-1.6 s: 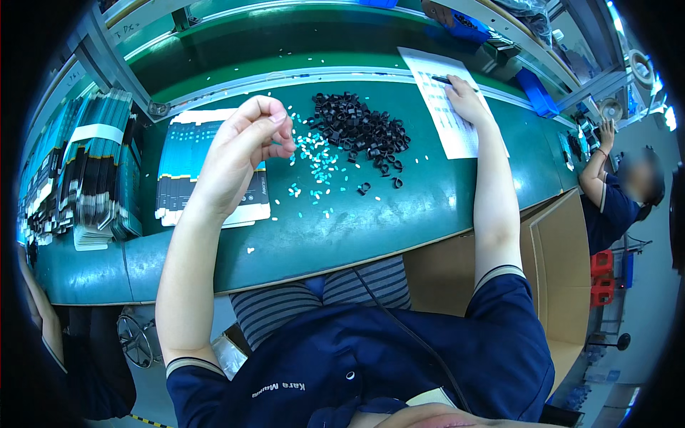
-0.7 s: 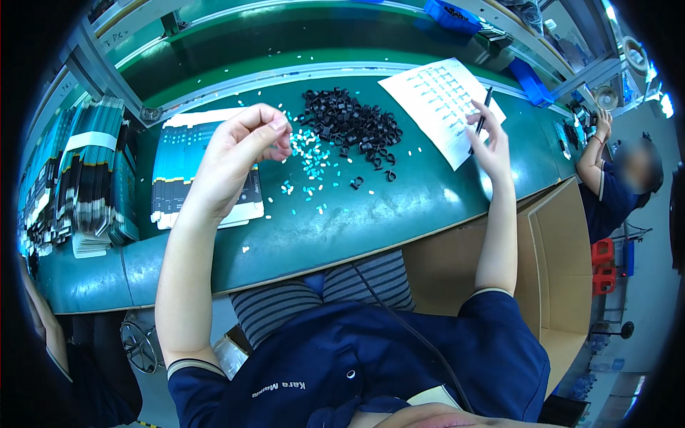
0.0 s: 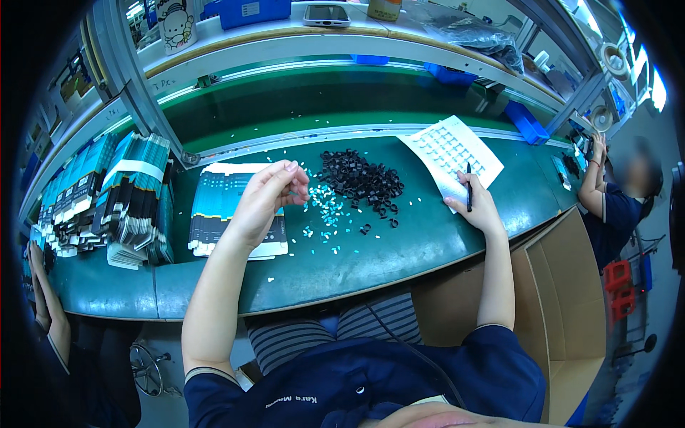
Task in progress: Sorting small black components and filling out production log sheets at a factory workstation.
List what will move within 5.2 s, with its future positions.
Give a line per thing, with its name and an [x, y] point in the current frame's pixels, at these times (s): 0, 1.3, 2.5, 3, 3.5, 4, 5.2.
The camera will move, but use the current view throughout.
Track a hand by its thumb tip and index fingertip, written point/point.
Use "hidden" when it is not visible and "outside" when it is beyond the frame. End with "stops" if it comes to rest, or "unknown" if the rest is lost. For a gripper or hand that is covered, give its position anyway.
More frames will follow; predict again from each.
printed white log sheet: [452, 158] [346, 166] stops
black pen: [469, 187] [458, 118] hidden hidden hidden hidden hidden
left hand: [292, 163]/[302, 184] [278, 162]/[273, 138] [256, 151]/[263, 144] stops
right hand: [447, 201]/[463, 182] [435, 104]/[445, 100] [434, 128]/[423, 114] [437, 125]/[426, 115] [438, 125]/[427, 120] stops

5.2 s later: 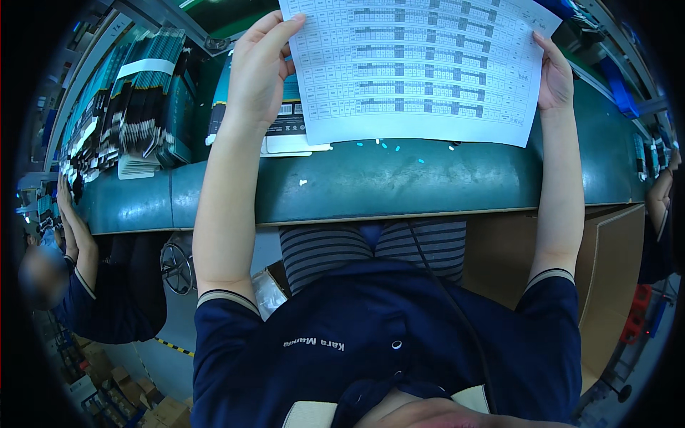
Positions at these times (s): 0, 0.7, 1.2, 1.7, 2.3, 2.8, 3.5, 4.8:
left hand: [296, 19]/[310, 16] [292, 18]/[307, 15] [275, 16]/[300, 15] [277, 15]/[304, 14] [274, 15]/[302, 14] [275, 13]/[302, 13] [284, 11]/[312, 13] [283, 8]/[314, 18]

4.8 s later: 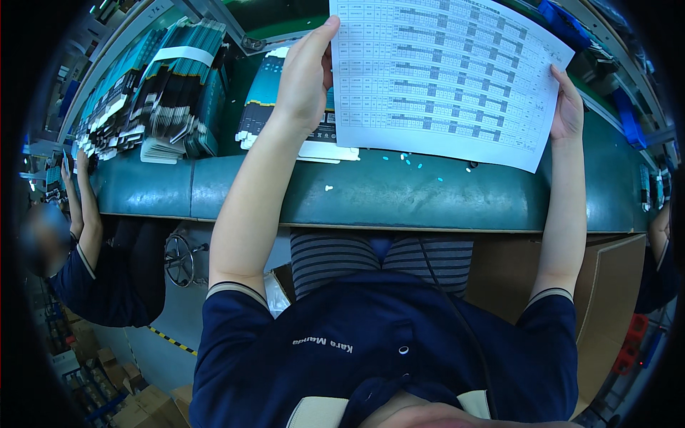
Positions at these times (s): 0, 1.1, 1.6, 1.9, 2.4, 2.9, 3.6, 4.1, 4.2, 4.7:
left hand: [329, 21]/[355, 34] [314, 20]/[361, 32] [319, 24]/[358, 35] [328, 41]/[359, 43] [329, 46]/[360, 42] [325, 42]/[356, 36] [334, 48]/[361, 44] stops

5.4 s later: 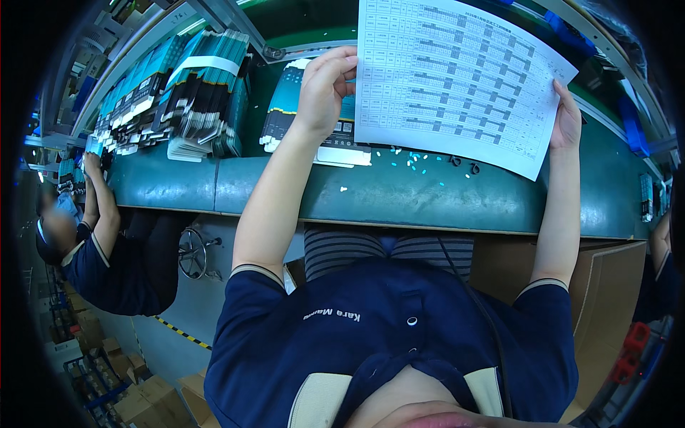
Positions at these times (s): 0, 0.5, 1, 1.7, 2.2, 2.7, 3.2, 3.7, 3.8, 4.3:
printed white log sheet: [466, 80] [463, 79] [463, 80] [457, 104] [456, 117] [459, 92] [456, 78] [455, 80] [455, 80] [452, 87]
left hand: [346, 54]/[372, 54] [356, 60]/[377, 59] [356, 60]/[378, 58] [339, 45]/[368, 46] [337, 38]/[367, 40] [339, 44]/[366, 48] [349, 54]/[371, 54] [355, 59]/[374, 58] [357, 60]/[373, 60] [372, 68]/[382, 69]
right hand: [556, 85]/[542, 72] [554, 85]/[539, 71] [555, 84]/[539, 71] [558, 85]/[540, 73] [555, 83]/[526, 54] [553, 83]/[538, 69] stops

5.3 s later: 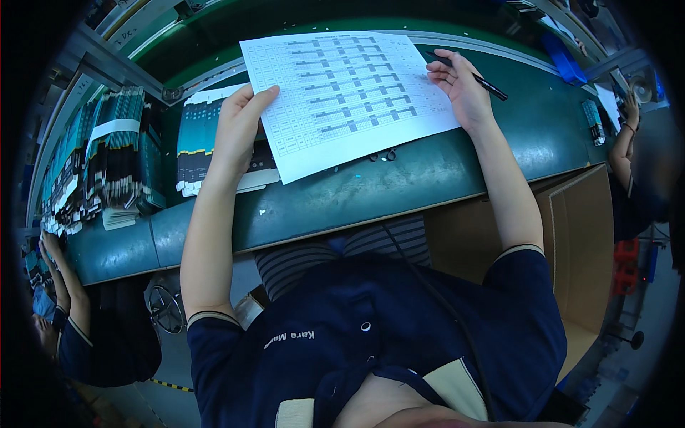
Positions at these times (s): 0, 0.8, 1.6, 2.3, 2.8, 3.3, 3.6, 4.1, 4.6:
printed white log sheet: [345, 98] [346, 97] [362, 100] stops
black pen: [469, 75] [472, 79] [473, 70] [484, 65] [474, 67] stops
left hand: [273, 90]/[283, 91] [468, 166]/[442, 121] [462, 163]/[444, 118] stops
right hand: [457, 57]/[436, 58] [448, 57]/[435, 64] [434, 72]/[450, 79] [484, 45]/[487, 25] [443, 61]/[448, 72] [437, 74]/[452, 81] stops

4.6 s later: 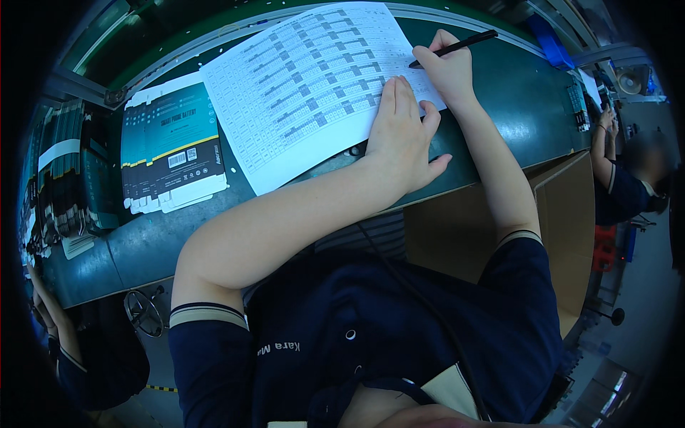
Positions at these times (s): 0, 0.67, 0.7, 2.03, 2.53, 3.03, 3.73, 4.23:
printed white log sheet: [316, 87] [316, 87] [316, 87] [316, 87] [308, 100] [304, 99] [310, 99] [318, 95]
black pen: [454, 47] [455, 46] [456, 46] [478, 46] stops
left hand: [442, 151]/[421, 101] [443, 151]/[422, 101] [443, 151]/[422, 101] [441, 162]/[431, 127] [447, 162]/[431, 126] [448, 162]/[434, 126] [447, 161]/[437, 126] [456, 163]/[440, 100]
right hand: [415, 49]/[432, 58] [418, 48]/[433, 57] [418, 48]/[433, 57] [458, 22]/[445, 22] stops

